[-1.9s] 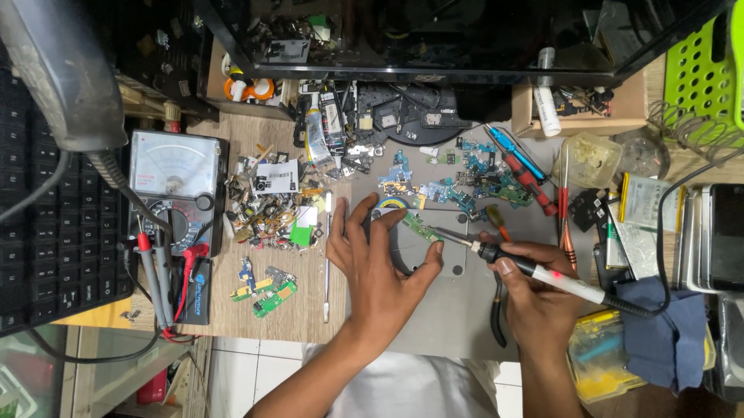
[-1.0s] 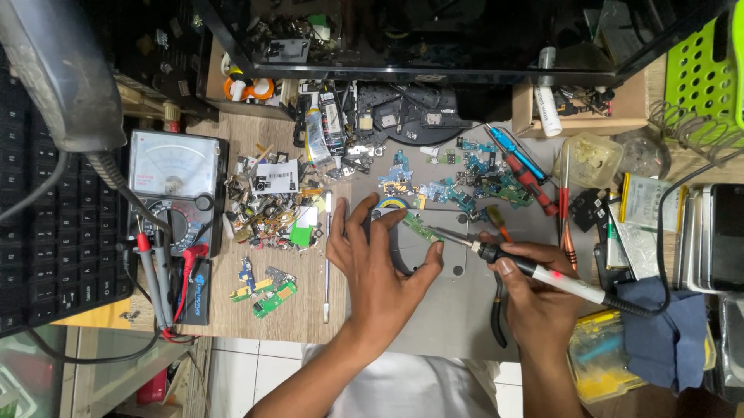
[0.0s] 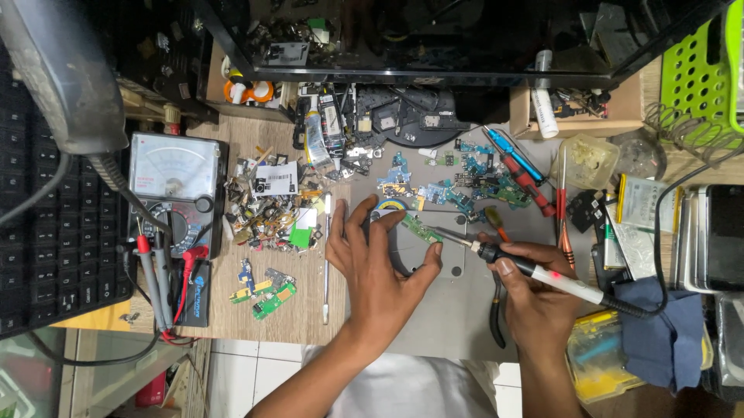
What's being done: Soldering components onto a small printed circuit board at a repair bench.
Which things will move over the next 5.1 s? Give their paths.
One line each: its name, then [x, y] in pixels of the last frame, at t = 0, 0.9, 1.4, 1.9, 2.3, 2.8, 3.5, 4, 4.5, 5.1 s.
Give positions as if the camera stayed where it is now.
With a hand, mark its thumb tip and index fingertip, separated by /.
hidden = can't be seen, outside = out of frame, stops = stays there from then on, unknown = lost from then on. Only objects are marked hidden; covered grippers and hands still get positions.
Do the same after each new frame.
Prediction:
white and black soldering iron: [525, 267] [688, 227] [674, 219] [673, 216] [674, 215] [687, 224] [524, 282] stops
right hand: [504, 259]/[511, 251] [662, 202]/[673, 201] [651, 196]/[662, 194] [653, 195]/[664, 193] [651, 195]/[661, 191] [668, 201]/[681, 200] [499, 276]/[506, 261] [494, 274]/[500, 261] stops

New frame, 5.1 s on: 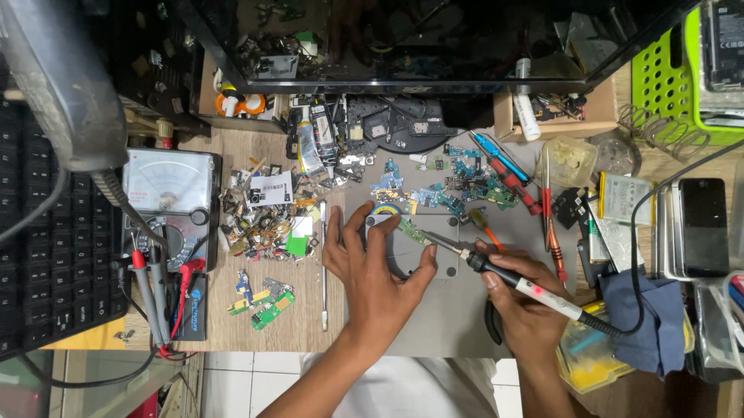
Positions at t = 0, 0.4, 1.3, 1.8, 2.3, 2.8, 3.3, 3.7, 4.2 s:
white and black soldering iron: [513, 279] [512, 279] [515, 279] outside [730, 251] [714, 241] outside outside outside
right hand: [487, 274]/[491, 261] [486, 274]/[490, 259] [493, 274]/[498, 260] [732, 238]/outside [706, 209]/[716, 209] [690, 214]/[688, 216] outside outside [737, 193]/outside

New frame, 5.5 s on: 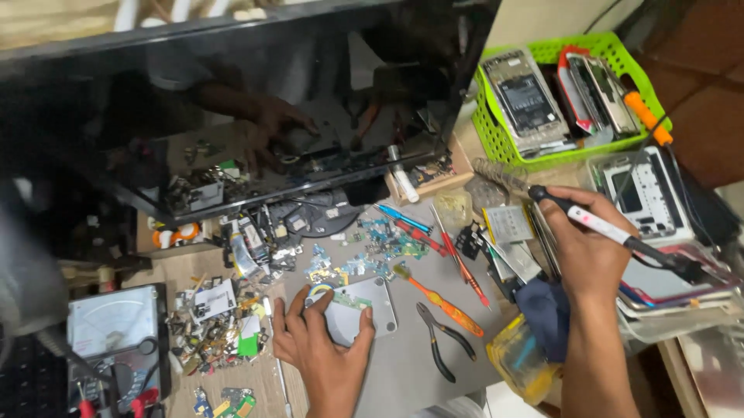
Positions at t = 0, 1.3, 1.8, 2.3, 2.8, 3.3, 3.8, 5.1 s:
white and black soldering iron: [571, 210] [445, 309] [438, 306] stops
right hand: [548, 201]/[553, 190] [425, 307]/[430, 296] [421, 303]/[422, 296] stops

